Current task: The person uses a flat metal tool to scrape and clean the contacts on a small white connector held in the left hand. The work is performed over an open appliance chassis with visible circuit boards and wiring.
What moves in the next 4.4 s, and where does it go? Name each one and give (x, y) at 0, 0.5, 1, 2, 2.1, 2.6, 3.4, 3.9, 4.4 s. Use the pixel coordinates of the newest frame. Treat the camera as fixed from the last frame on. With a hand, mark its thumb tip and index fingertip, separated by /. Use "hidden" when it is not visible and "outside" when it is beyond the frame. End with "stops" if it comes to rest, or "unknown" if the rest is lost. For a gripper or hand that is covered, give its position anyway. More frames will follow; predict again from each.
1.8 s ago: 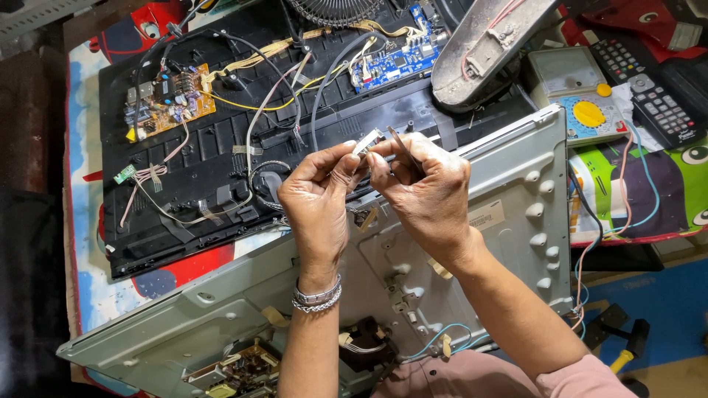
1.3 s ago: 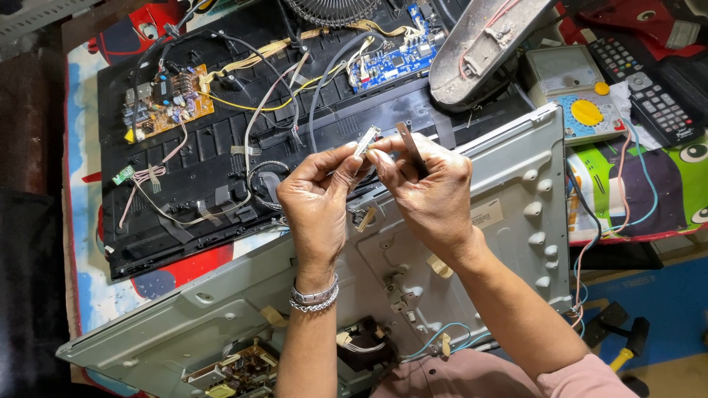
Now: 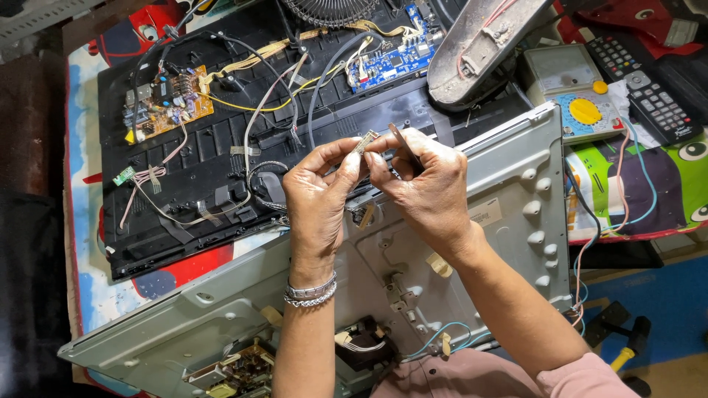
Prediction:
small white connector with wires: (366, 142) (366, 143) (366, 143) (365, 145) (370, 144) (379, 141) (386, 145) stops
flat metal cutter blade: (406, 149) (404, 151) (403, 151) (419, 143) (430, 123) (409, 118) stops
left hand: (357, 154)/(353, 140) (360, 156)/(353, 142) (360, 155)/(353, 140) (362, 155)/(355, 143) (368, 156)/(361, 142) (373, 154)/(363, 143) (379, 161)/(371, 149) stops
right hand: (368, 154)/(369, 149) (365, 156)/(369, 151) (365, 157)/(368, 152) (382, 154)/(377, 144) (387, 143)/(382, 129) (383, 154)/(377, 144) (388, 158)/(386, 152) stops

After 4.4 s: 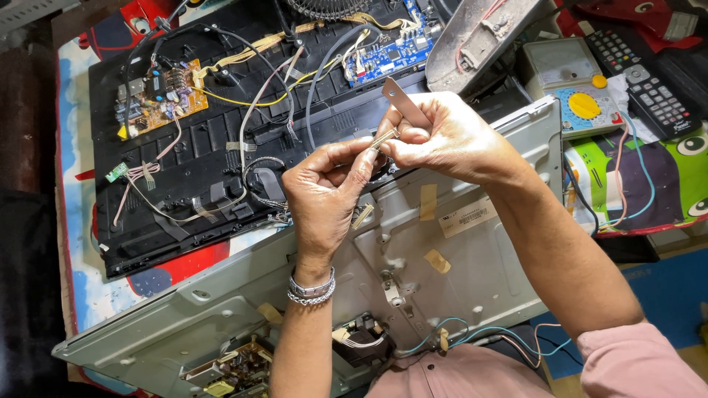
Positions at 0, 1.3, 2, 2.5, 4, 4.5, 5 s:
small white connector with wires: (383, 139) (388, 140) (392, 140) (388, 140) (369, 133) (361, 132) (362, 129)
flat metal cutter blade: (409, 107) (411, 110) (407, 110) (408, 108) (427, 123) (411, 108) (409, 107)
left hand: (375, 152)/(367, 139) (378, 156)/(372, 143) (382, 157)/(378, 144) (379, 153)/(375, 140) (356, 148)/(355, 133) (365, 142)/(348, 120) (359, 140)/(346, 126)
right hand: (381, 155)/(382, 145) (390, 158)/(390, 149) (396, 159)/(397, 153) (379, 159)/(394, 157) (386, 139)/(380, 127) (371, 124)/(372, 133) (374, 126)/(373, 132)

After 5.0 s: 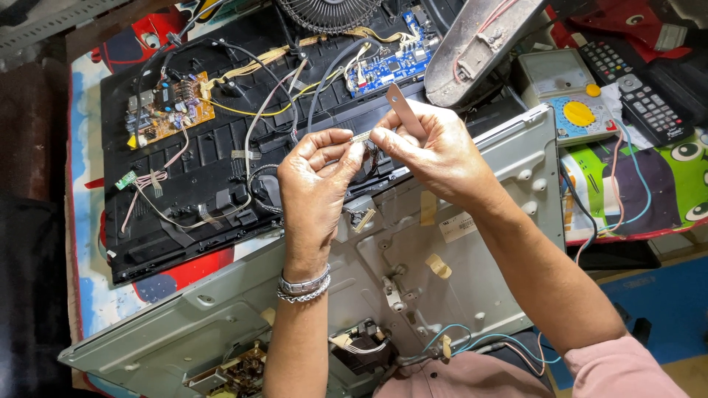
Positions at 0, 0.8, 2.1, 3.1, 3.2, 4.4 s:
left hand: (361, 147)/(348, 134) (365, 150)/(348, 130) (359, 147)/(350, 129) (365, 156)/(348, 133) stops
right hand: (374, 133)/(373, 139) (373, 131)/(374, 138) (377, 111)/(392, 140) (373, 135)/(378, 141) (373, 132)/(378, 141) (378, 128)/(391, 150)

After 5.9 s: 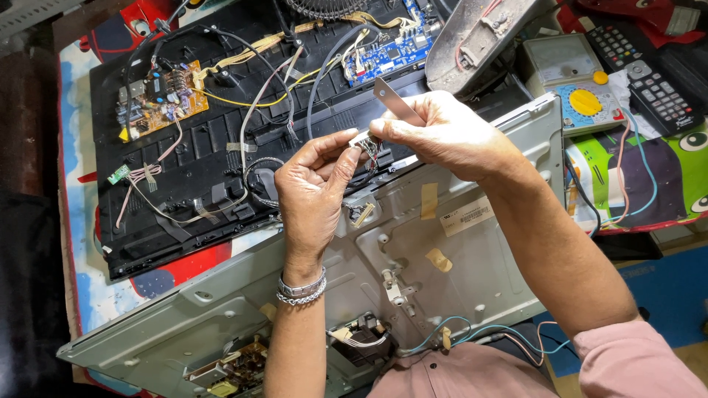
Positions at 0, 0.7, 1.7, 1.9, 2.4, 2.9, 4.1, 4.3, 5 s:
flat metal cutter blade: (400, 106) (401, 106) (406, 111) (413, 109) (409, 124) (404, 133) (407, 123) (406, 127) (443, 96)
right hand: (371, 125)/(380, 141) (373, 124)/(380, 141) (361, 148)/(363, 137) (368, 146)/(369, 119) (373, 146)/(371, 133) (370, 140)/(371, 134) (371, 139)/(376, 133) (376, 142)/(379, 139) (431, 104)/(411, 112)

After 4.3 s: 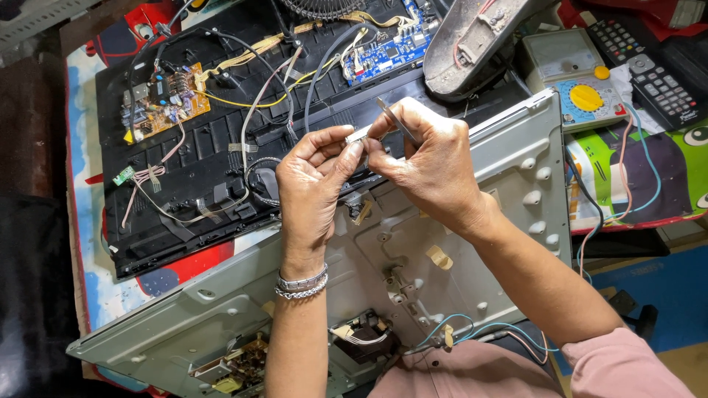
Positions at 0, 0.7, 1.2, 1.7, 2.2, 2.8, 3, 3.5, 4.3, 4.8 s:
flat metal cutter blade: (402, 125) (439, 94) (444, 111) (430, 111) (423, 113) (421, 114) (420, 117) (419, 103) (422, 115) (423, 117)
left hand: (359, 145)/(348, 128) (356, 143)/(350, 128) (364, 157)/(358, 136) (364, 156)/(358, 138) stops
right hand: (372, 141)/(375, 137) (427, 102)/(407, 110) (434, 109)/(415, 101) (394, 125)/(396, 117) (387, 127)/(389, 126) (387, 129)/(387, 126) (384, 132)/(387, 130) (387, 130)/(385, 124) (384, 133)/(386, 127) (384, 132)/(387, 129)

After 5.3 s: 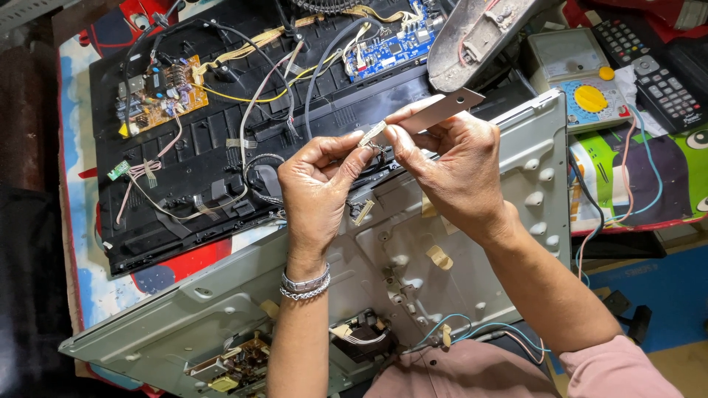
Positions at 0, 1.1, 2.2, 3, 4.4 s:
flat metal cutter blade: (429, 115) (423, 101) (417, 100) (408, 148) (397, 130)
right hand: (388, 131)/(390, 129) (389, 124)/(387, 115) (389, 124)/(387, 119) (372, 150)/(384, 145) (382, 155)/(383, 147)

